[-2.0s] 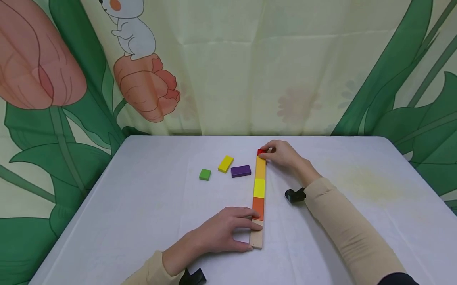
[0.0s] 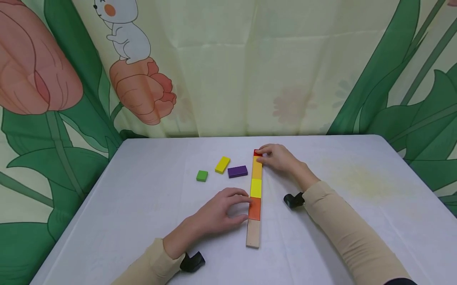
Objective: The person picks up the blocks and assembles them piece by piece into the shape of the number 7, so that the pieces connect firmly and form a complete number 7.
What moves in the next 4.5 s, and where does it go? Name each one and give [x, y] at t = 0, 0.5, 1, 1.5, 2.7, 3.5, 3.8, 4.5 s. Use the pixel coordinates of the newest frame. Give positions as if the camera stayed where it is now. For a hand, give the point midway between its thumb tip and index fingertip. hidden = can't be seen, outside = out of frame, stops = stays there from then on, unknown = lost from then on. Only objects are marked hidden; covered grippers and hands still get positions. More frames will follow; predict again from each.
purple rectangular block: [238, 171] [238, 171] [239, 171] [239, 171] [240, 156] [243, 153] [247, 153] [247, 153]
left hand: [253, 212] [249, 183] [245, 173] [245, 172] [245, 156] [248, 154] stops

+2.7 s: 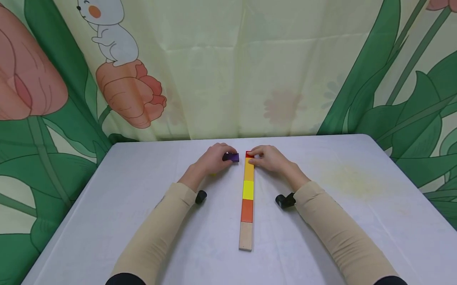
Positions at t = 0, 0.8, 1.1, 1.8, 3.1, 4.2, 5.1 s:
left hand: [236, 158] [240, 156] [242, 155] [243, 155] [243, 155] [230, 155] [219, 166]

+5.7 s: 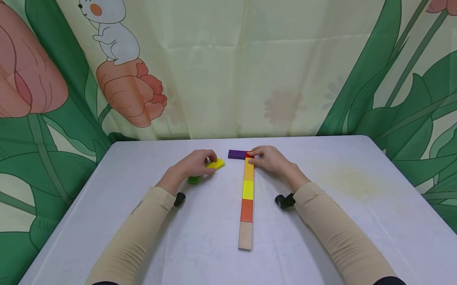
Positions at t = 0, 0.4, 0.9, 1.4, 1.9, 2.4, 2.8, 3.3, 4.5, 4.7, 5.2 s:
yellow rectangular block: [216, 165] [215, 165] [216, 164] [217, 159] [219, 155] stops
left hand: [217, 167] [216, 166] [220, 165] [220, 160] [222, 156] [224, 154] [225, 153] [225, 153] [225, 153] [224, 153] [216, 153]

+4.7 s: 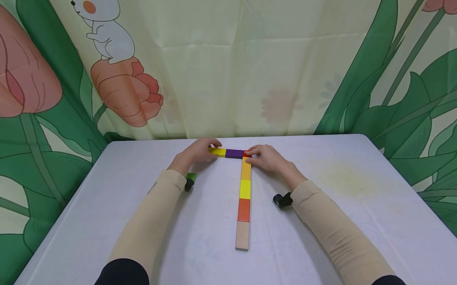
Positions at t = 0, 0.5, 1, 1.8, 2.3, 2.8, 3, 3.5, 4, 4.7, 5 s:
small green square block: [191, 177] [191, 177] [191, 177] [191, 177] [190, 178] [194, 171] [195, 168] [197, 162] [198, 164] [197, 164] [197, 160]
left hand: [221, 152] [213, 153] [205, 162] [194, 179] [193, 180] [197, 172] [198, 169] [201, 164] stops

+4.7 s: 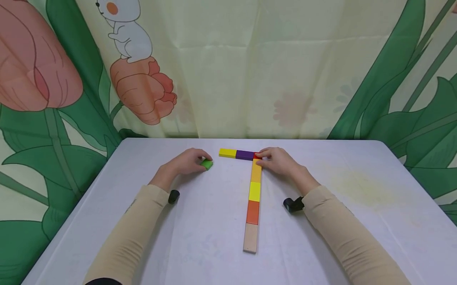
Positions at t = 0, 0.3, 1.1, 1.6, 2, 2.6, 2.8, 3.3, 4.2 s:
small green square block: [207, 164] [208, 160] [211, 153] [215, 151] stops
left hand: [210, 165] [212, 162] [216, 154] [219, 153] stops

